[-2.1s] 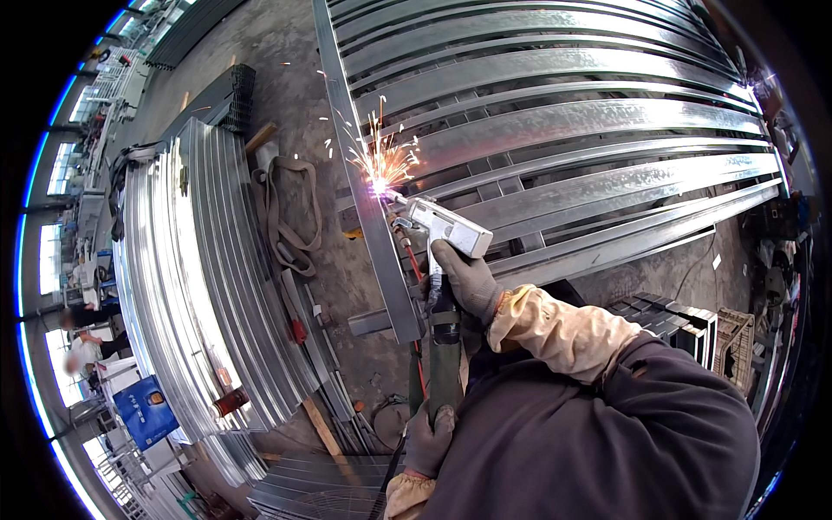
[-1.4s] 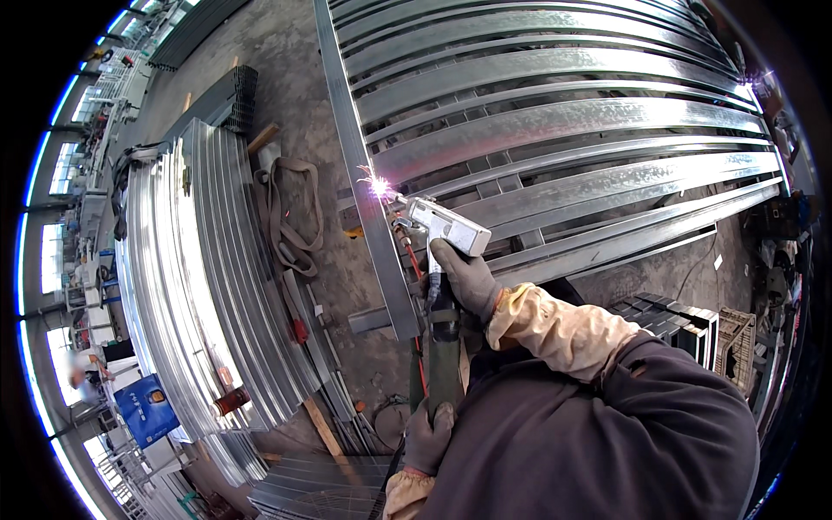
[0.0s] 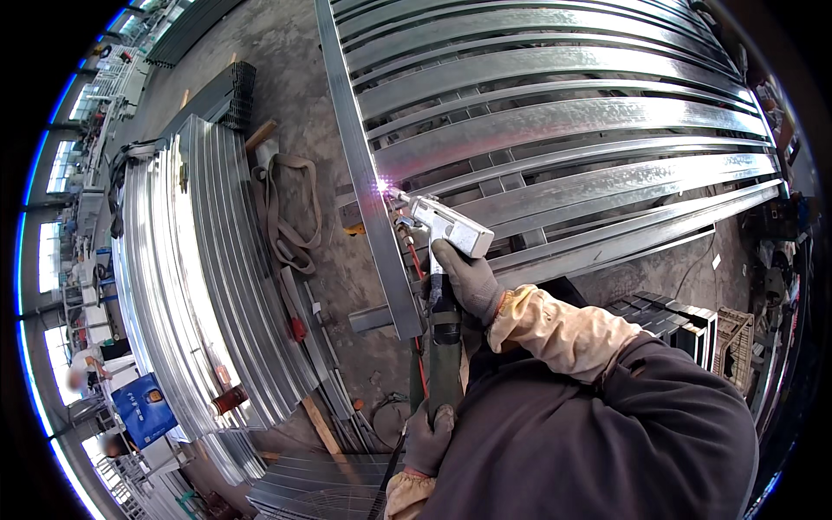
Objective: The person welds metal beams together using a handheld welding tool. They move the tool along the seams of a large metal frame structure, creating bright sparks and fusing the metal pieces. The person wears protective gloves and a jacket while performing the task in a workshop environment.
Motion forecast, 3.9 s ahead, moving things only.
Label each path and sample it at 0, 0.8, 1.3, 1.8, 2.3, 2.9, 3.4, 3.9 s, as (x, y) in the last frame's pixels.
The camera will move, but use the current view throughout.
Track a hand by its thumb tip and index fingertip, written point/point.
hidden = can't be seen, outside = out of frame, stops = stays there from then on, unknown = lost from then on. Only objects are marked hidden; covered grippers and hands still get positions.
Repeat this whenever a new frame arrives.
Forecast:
silver handheld welding gun with sleeved cable: (446, 231) (447, 231) (452, 232) (457, 243) (455, 247) (456, 248) (457, 252) (457, 257)
left hand: (445, 411)/(440, 402) (445, 412)/(443, 402) (448, 413)/(442, 400) (455, 419)/(451, 407) (464, 423)/(455, 413) stops
right hand: (435, 246)/(430, 247) (436, 244)/(432, 244) (445, 246)/(436, 246) (446, 259)/(436, 267) (447, 261)/(439, 274) (447, 262)/(441, 270) (447, 267)/(440, 277) (448, 272)/(442, 276)

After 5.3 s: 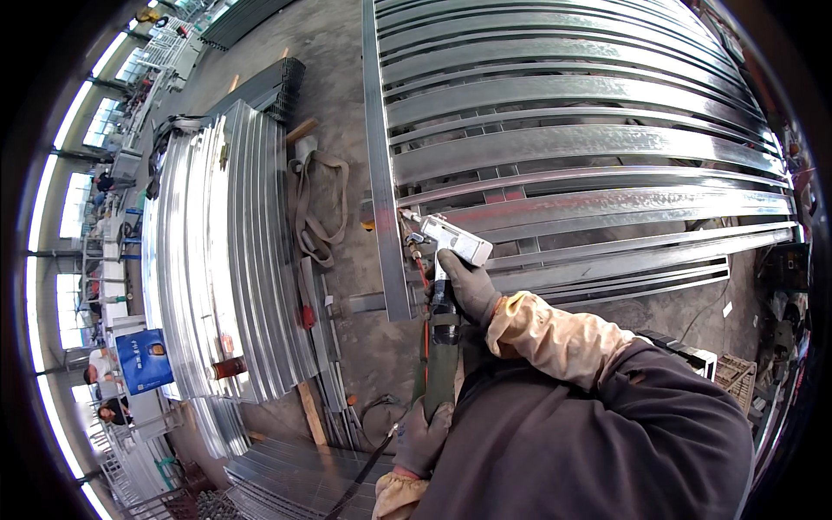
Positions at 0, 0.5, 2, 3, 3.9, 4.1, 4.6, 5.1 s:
silver handheld welding gun with sleeved cable: (452, 243) (457, 232) (455, 262) (453, 264) (451, 270) (452, 271) (451, 275) (450, 280)
left hand: (447, 408)/(440, 404) (472, 399)/(468, 401) (460, 415)/(453, 410) (456, 419)/(451, 407) (457, 422)/(450, 415) (457, 423)/(450, 417) (454, 426)/(449, 419) (454, 430)/(449, 424)
right hand: (439, 255)/(431, 259) (444, 241)/(433, 239) (446, 270)/(442, 280) (442, 275)/(438, 282) (440, 281)/(438, 283) (439, 282)/(438, 284) (439, 287)/(436, 290) (438, 290)/(435, 297)

